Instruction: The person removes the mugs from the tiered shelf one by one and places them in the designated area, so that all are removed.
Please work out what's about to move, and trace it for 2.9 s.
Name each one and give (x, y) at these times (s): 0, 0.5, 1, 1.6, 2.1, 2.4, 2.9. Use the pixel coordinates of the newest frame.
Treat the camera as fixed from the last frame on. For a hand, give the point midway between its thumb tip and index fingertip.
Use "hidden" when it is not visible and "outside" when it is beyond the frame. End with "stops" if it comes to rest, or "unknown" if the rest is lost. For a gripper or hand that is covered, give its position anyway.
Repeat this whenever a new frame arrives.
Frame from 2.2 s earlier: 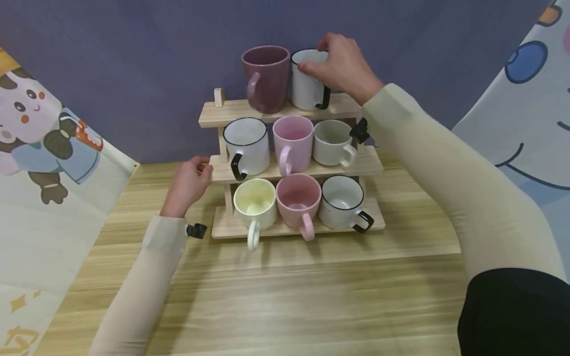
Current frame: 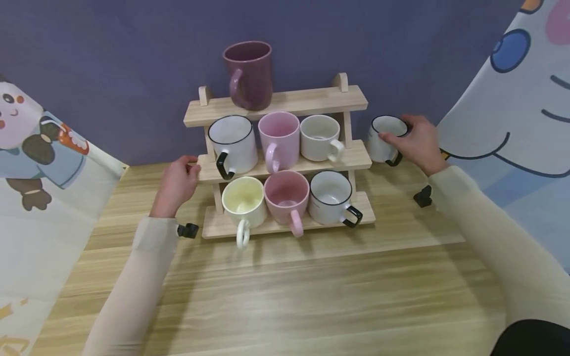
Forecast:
white mug with black rim and handle: (386, 139) (378, 146) stops
left hand: (196, 161) (197, 161) (197, 160) (197, 161) (196, 161) (194, 151) (227, 54)
right hand: (396, 124) (386, 132) (384, 138) (383, 139) (369, 149) (364, 154) (364, 154)

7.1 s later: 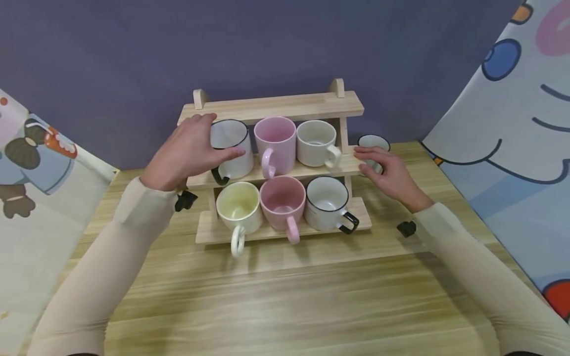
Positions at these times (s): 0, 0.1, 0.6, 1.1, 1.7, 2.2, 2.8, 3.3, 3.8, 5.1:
white mug with black rim and handle: (231, 148) (231, 148) (198, 143) (144, 183) (168, 199) (172, 198) (171, 197) (170, 206) stops
light pink mug: (275, 144) (275, 144) (275, 144) (275, 144) (275, 144) (275, 144) (275, 144) (275, 144) (275, 144) (208, 156)
left hand: (229, 133) (230, 134) (192, 125) (137, 168) (164, 194) (168, 192) (168, 184) (198, 158) (251, 138) (206, 139)

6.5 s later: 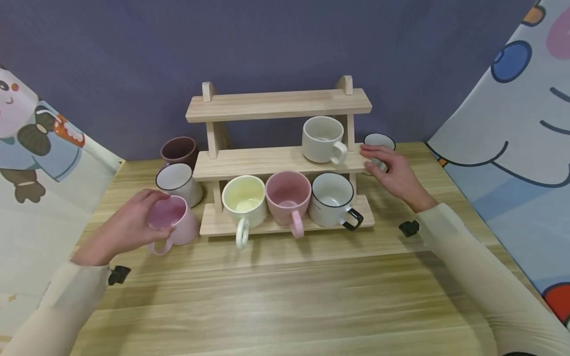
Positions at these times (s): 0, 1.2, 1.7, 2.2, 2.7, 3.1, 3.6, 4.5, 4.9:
light pink mug: (174, 222) (173, 214) (188, 222) stops
small off-white mug: (322, 139) (322, 139) (322, 139) (322, 139) (322, 139) (322, 139) (337, 139) (392, 182) (383, 183)
left hand: (170, 215) (174, 208) (226, 199) (220, 171) (209, 169) stops
right hand: (366, 158) (366, 157) (367, 158) (365, 157) (353, 142) (324, 132) (342, 135) (401, 184) (390, 186)

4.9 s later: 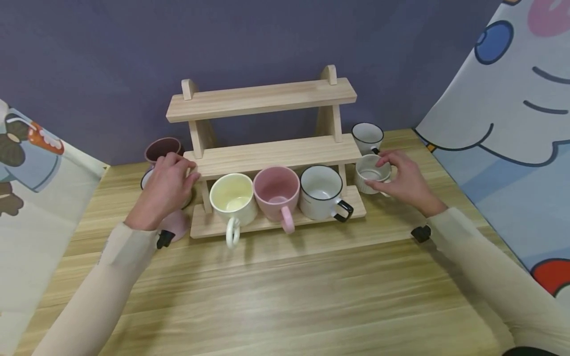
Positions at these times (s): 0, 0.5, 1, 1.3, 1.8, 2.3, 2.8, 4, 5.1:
white mug with black rim and handle: (321, 192) (321, 192) (321, 192) (321, 192) (321, 192) (320, 192) (344, 190) (390, 192) (391, 186)
right hand: (379, 176) (383, 170) (383, 168) (379, 167) (340, 182) (321, 186) (349, 186) (398, 189) (337, 186)

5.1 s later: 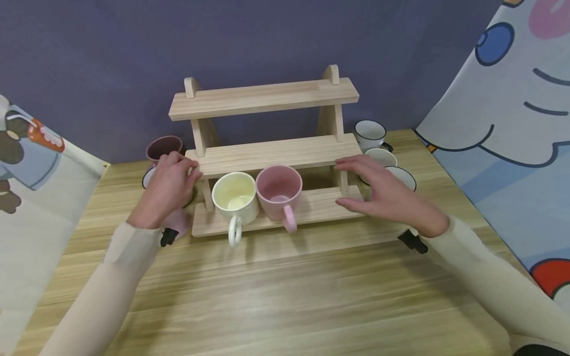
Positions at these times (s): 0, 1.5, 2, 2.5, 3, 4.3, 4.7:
dusty rose mug: (280, 193) (322, 194) (386, 214) (405, 226) (406, 222) (400, 223) (400, 223)
left hand: (198, 169) (198, 168) (197, 169) (198, 169) (198, 169) (201, 172) (218, 171)
right hand: (340, 186) (321, 192) (392, 214) (411, 228) (414, 225) (367, 179) (362, 170)

